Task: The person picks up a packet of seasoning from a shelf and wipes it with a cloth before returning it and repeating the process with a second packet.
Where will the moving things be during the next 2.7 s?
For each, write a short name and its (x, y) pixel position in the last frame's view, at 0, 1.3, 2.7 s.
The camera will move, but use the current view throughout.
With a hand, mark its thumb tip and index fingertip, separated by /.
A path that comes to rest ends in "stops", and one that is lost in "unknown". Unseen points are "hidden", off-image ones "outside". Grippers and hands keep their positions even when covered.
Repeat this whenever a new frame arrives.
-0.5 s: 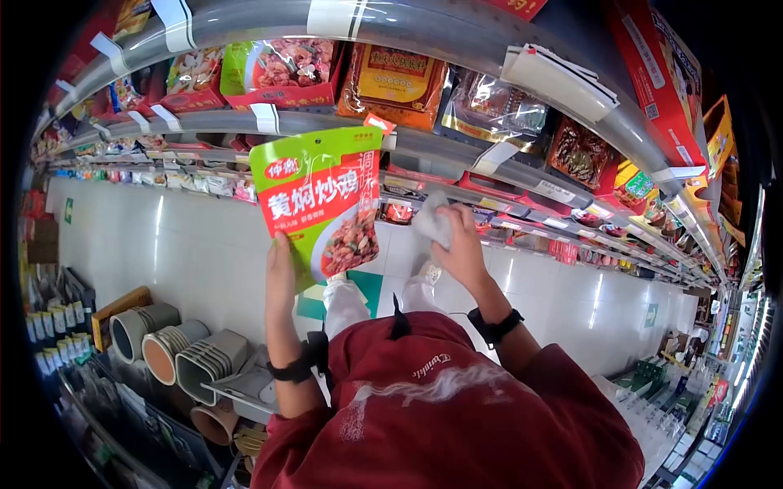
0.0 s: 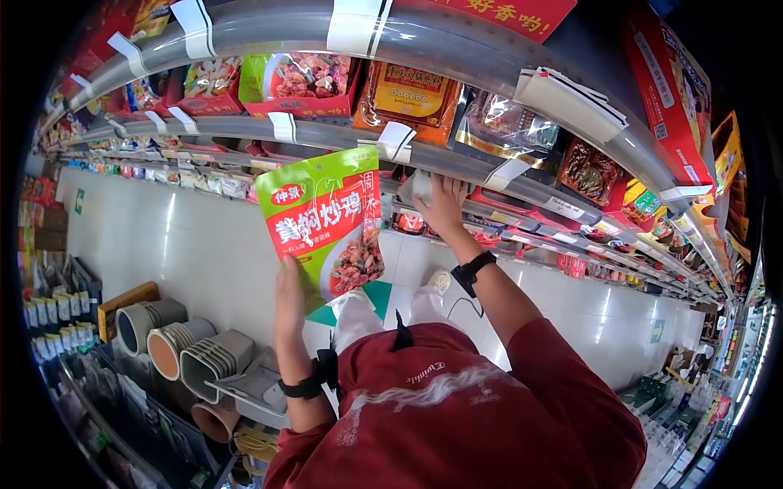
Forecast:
green and red seasoning packet: (323, 225) (338, 241) (432, 190)
white wiping cloth: (417, 188) (435, 200) (520, 287)
left hand: (285, 253)/(302, 256) (289, 249)/(304, 249) (411, 156)/(406, 145)
right hand: (417, 195)/(435, 168) (439, 222)/(451, 196) (540, 297)/(548, 288)

